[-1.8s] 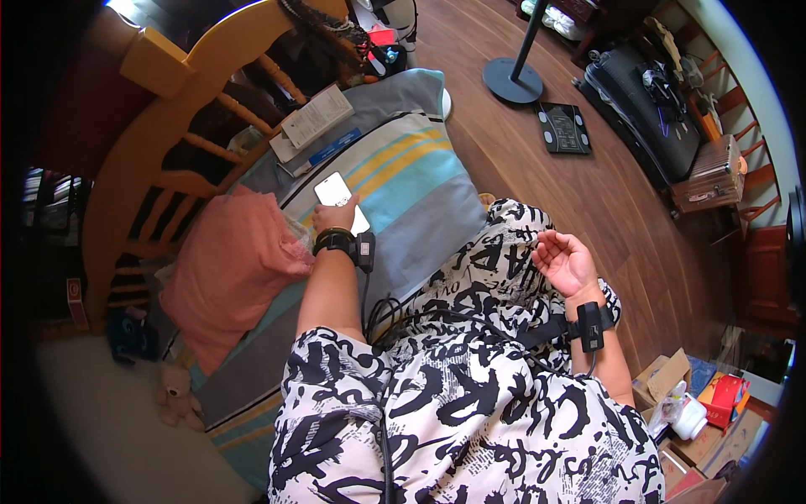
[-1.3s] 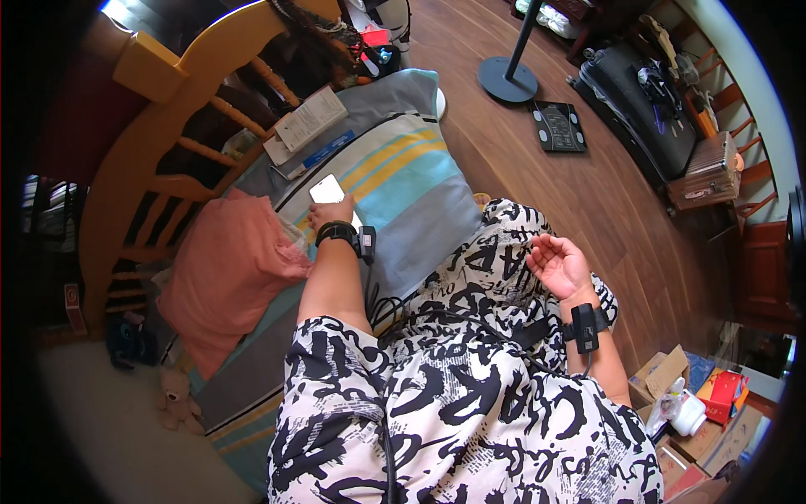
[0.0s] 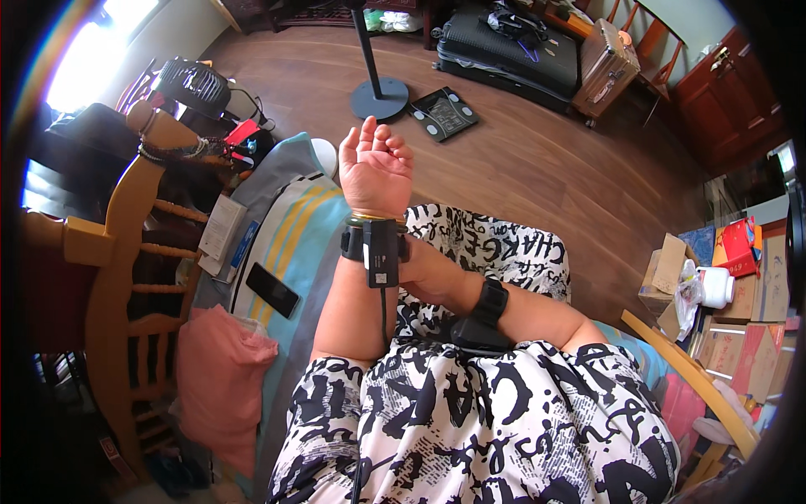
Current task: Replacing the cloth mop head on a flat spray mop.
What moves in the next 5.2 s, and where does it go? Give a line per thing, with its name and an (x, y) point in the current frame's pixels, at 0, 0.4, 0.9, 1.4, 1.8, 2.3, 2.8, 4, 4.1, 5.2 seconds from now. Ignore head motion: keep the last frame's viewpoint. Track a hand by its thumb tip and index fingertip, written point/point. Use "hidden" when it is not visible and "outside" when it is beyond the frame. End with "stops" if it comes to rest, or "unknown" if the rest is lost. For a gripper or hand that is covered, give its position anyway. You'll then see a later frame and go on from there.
left hand: (354, 131)/(373, 120) (422, 172)/(420, 151) (543, 274)/(541, 215) (536, 263)/(517, 210) (515, 263)/(501, 201) (525, 265)/(481, 189) (529, 295)/(533, 256) (244, 123)/(248, 127) (234, 110)/(238, 109) (316, 254)/(334, 241)
right hand: (381, 278)/(361, 244) (489, 137)/(474, 130) (475, 137)/(464, 139) (460, 131)/(449, 127) (499, 123)/(485, 116) (511, 122)/(494, 115) (500, 159)/(485, 150) (605, 44)/(603, 44) (616, 29)/(614, 29) (617, 408)/(610, 406)

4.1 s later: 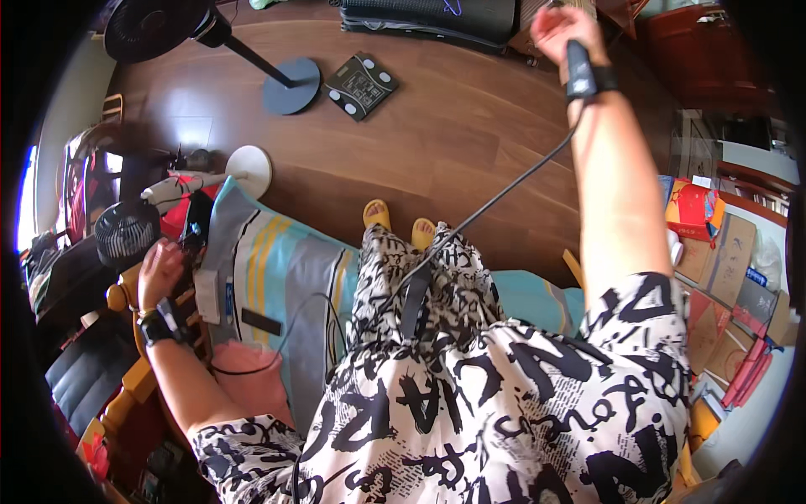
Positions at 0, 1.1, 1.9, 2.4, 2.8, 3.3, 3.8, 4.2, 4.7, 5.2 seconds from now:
left hand: (171, 258)/(170, 245) (288, 330)/(295, 313) (333, 167)/(338, 154) (530, 59)/(521, 54) (662, 73)/(657, 72) (703, 43)/(698, 50) (714, 29)/(710, 30) (743, 68)/(739, 70) (744, 67)/(741, 68) unknown
right hand: (547, 13)/(544, 12) (544, 365)/(539, 363) (597, 227)/(588, 217) (690, 214)/(685, 212) (679, 183)/(678, 185) (688, 134)/(687, 132) (730, 49)/(729, 40) (748, 82)/(747, 76) (751, 87)/(749, 84) (756, 94)/(753, 91)

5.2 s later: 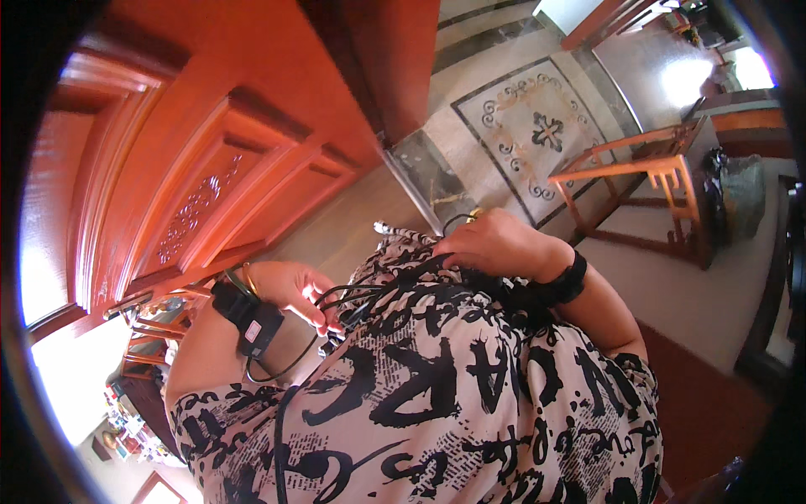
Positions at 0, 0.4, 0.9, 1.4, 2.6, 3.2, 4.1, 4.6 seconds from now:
left hand: (325, 323)/(335, 319) (439, 199)/(434, 220) (538, 61)/(537, 84) (537, 11)/(533, 26) outside outside outside outside
right hand: (453, 265)/(447, 252) (560, 150)/(553, 137) (600, 49)/(596, 48) outside/(564, 3) outside outside outside outside

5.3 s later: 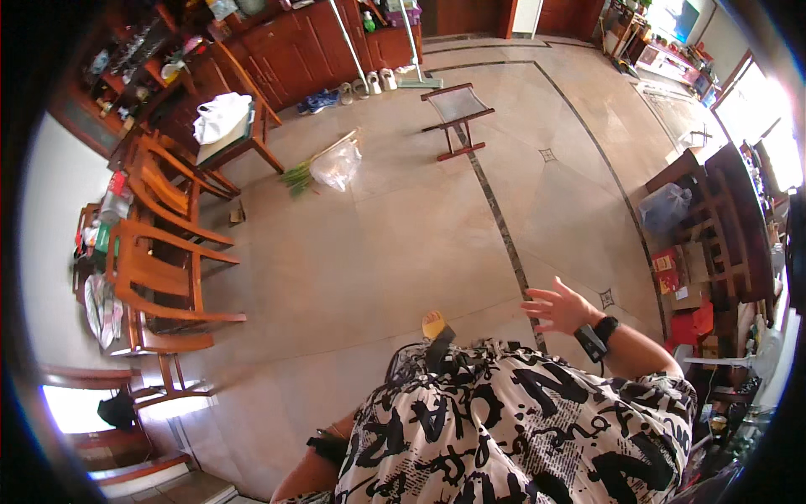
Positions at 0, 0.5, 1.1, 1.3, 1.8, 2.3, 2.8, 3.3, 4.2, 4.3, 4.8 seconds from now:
mint-green flat mop with grey pad: (412, 40) (412, 40) (412, 40) (412, 40) (412, 40) outside outside (419, 1) (407, 82) (405, 87) (420, 85)
left hand: (382, 395)/(389, 386) (426, 269)/(430, 278) (364, 123)/(373, 141) (347, 106)/(357, 122) (369, 91)/(369, 106) (401, 78)/(398, 87) (406, 99)/(403, 106) (399, 44)/(400, 48) (399, 79)/(398, 71) (398, 83)/(397, 74) (375, 110)/(374, 104)
right hand: (552, 279)/(526, 293) (557, 269)/(549, 278) (453, 0)/(449, 2) outside outside outside outside outside (460, 57)/(456, 60) stops

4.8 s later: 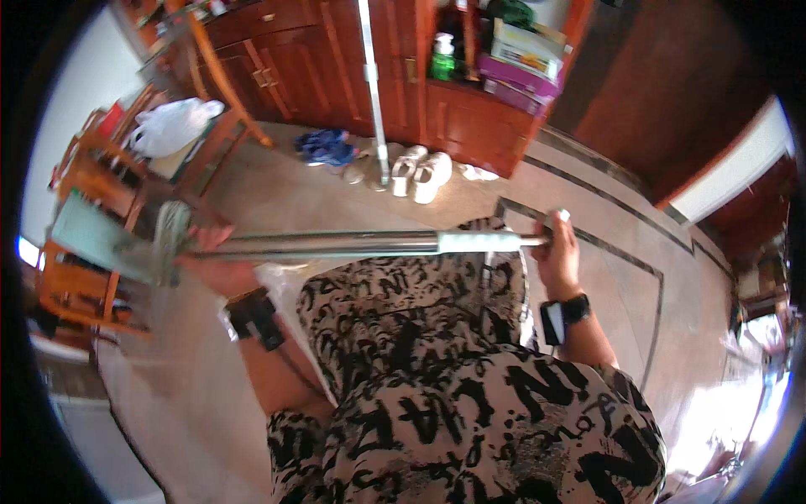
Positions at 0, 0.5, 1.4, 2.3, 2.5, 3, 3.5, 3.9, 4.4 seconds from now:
mint-green flat mop with grey pad: (321, 246) (296, 292) (297, 298) (314, 243) (311, 206) (310, 195) (308, 194) (333, 184) (413, 154)
left hand: (177, 252)/(200, 230) (172, 309)/(188, 304) (174, 314)/(191, 302) (185, 218)/(216, 183) (245, 223)/(297, 182) (360, 229)/(362, 233) (359, 229)/(365, 235) (412, 246)/(399, 247) (198, 209)/(248, 170)
right hand: (559, 217)/(548, 217) (531, 227)/(526, 223) (499, 258)/(483, 259) (486, 323)/(490, 311) (477, 321)/(481, 310) (439, 312)/(444, 305) (448, 307)/(450, 298) (434, 303)/(424, 264) (541, 278)/(538, 262)

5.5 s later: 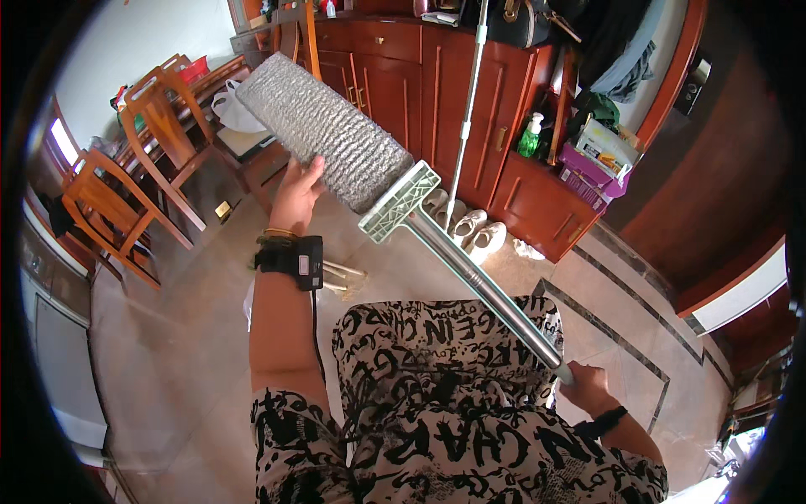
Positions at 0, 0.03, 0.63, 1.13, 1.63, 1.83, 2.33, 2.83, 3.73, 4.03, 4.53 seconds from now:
mint-green flat mop with grey pad: (443, 247) (441, 242) (379, 217) (382, 241) (394, 240) (391, 235) (410, 255) (414, 249) (412, 267) (405, 278) (393, 286)
left hand: (318, 157)/(315, 140) (316, 152)/(313, 138) (436, 248)/(442, 271) (411, 256)/(423, 271) (433, 263)/(433, 275) (434, 256)/(434, 268) (448, 263)/(449, 278) (467, 278)/(469, 290) (352, 217)/(363, 245) (336, 231)/(348, 256) (302, 238)/(314, 267)
right hand: (565, 382)/(571, 372) (561, 382)/(567, 371) (474, 343)/(487, 312) (477, 372)/(478, 356) (462, 361)/(466, 351) (469, 359)/(472, 349) (489, 367)/(489, 356) (494, 361)/(495, 348) (548, 279)/(529, 286) (536, 271)/(521, 277) (503, 326)/(500, 302)

